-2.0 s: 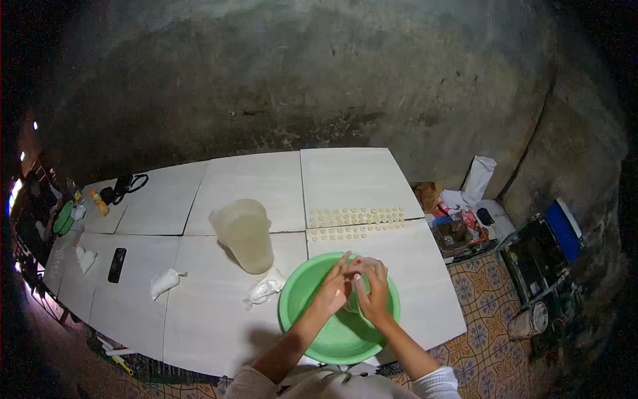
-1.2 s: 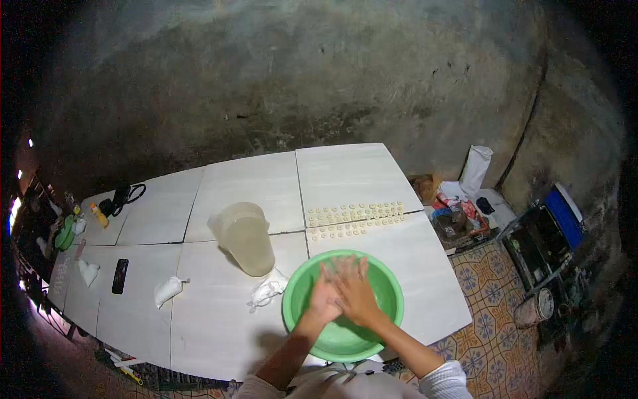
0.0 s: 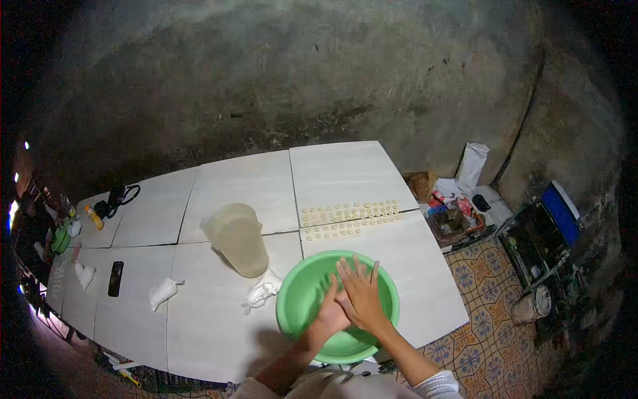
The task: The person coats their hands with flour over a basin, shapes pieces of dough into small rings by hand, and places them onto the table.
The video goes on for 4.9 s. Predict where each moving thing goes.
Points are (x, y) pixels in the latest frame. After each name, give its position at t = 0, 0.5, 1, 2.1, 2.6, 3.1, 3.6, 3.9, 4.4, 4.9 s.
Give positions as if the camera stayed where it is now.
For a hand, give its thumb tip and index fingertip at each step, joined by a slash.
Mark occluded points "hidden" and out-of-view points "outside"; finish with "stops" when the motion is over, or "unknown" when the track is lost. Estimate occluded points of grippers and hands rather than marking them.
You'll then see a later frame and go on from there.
left hand: (325, 270)/(360, 262) (331, 265)/(366, 259) (314, 260)/(355, 252) (319, 293)/(337, 276) unknown
right hand: (330, 302)/(331, 270) (317, 312)/(314, 278) (318, 327)/(312, 291) (314, 316)/(313, 279) (314, 327)/(307, 293) (323, 325)/(320, 289) (324, 317)/(326, 281) (349, 298)/(344, 272) (349, 308)/(344, 296) (343, 309)/(340, 293)

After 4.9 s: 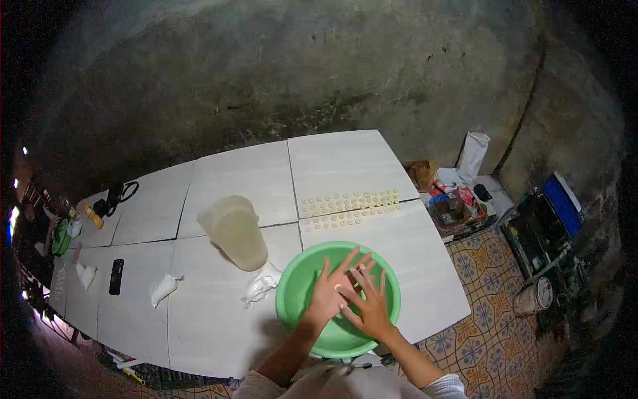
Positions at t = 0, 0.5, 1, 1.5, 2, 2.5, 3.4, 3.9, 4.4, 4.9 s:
small dough ring: (339, 288) (337, 283) (332, 287) (339, 283) (335, 277) (339, 280) (353, 280) (350, 276) (352, 279) (354, 281)
left hand: (323, 253)/(357, 246) (305, 250)/(350, 238) (300, 251)/(348, 240) (304, 252)/(353, 241) (303, 242)/(355, 233) (304, 248)/(354, 240) (349, 281)/(350, 275) (343, 277)/(346, 273) (346, 281)/(350, 277) (348, 283)/(351, 277)
right hand: (342, 303)/(339, 287) (339, 299)/(336, 281) (344, 305)/(333, 287) (349, 300)/(336, 282) (346, 294)/(336, 277) (350, 296)/(338, 279) (361, 277)/(352, 276) (358, 276)/(356, 273) (355, 282)/(359, 275) (356, 282)/(360, 276)

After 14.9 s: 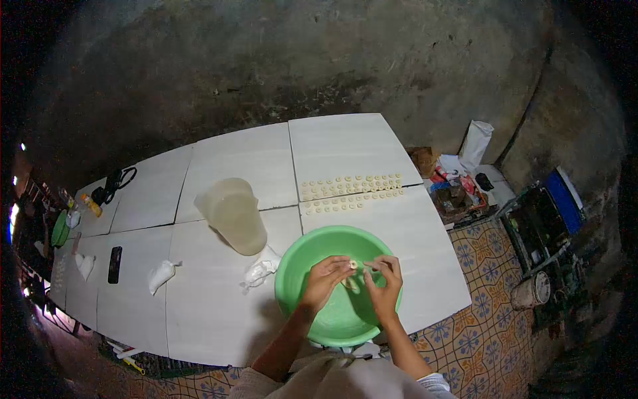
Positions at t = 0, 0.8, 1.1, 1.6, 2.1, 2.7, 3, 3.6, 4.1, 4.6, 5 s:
small dough ring: (353, 264) (373, 237) (370, 210) (369, 205) stops
long strip of dough: (349, 284) (349, 284) (349, 284) (349, 284) (350, 281) (350, 278) (352, 269) (344, 286) (334, 284) (346, 274) (349, 269)
left hand: (346, 264)/(349, 257) (358, 276)/(356, 264) (354, 301)/(348, 289) (356, 299)/(354, 281) (356, 282)/(354, 271) (348, 275)/(344, 272) (349, 265)/(345, 260) (346, 281)/(347, 278) (327, 291)/(330, 287) (323, 279)/(328, 279) (327, 274)/(333, 267)
right hand: (364, 271)/(367, 260) (375, 235)/(376, 231) (374, 203)/(374, 204) (368, 202)/(373, 202) (383, 198)/(385, 194) (361, 269)/(359, 262) (355, 274)/(359, 263) (356, 275)/(353, 272) (356, 268)/(351, 265) (377, 259)/(374, 257) (373, 258)/(368, 252)

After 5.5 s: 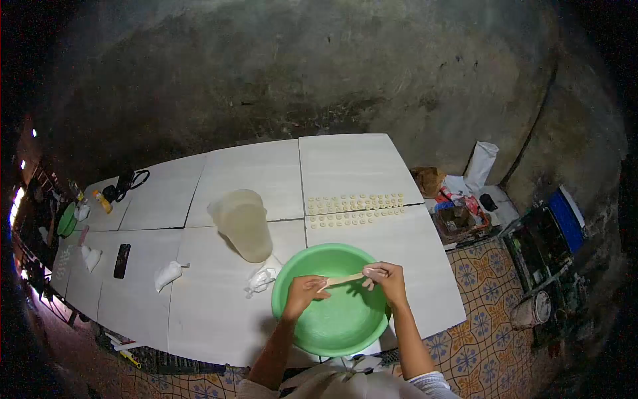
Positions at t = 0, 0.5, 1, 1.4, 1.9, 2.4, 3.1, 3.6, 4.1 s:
long strip of dough: (345, 279) (347, 276) (344, 273) (337, 278) (333, 290) (343, 281) (334, 296) (333, 292) (328, 291)
left hand: (323, 279)/(325, 278) (316, 283)/(324, 278) (316, 272)/(320, 276) (319, 281)/(319, 277) (342, 275)/(347, 273) (343, 275)/(346, 269) (344, 276)/(346, 271) (340, 283)/(338, 280) (330, 282)/(325, 279)
right hand: (366, 269)/(365, 266) (372, 268)/(371, 261) (371, 265)/(372, 262) (360, 265)/(357, 261) (355, 271)/(351, 264) (347, 275)/(347, 270) (352, 269)/(354, 266) (358, 269)/(356, 267) (358, 271)/(359, 274)

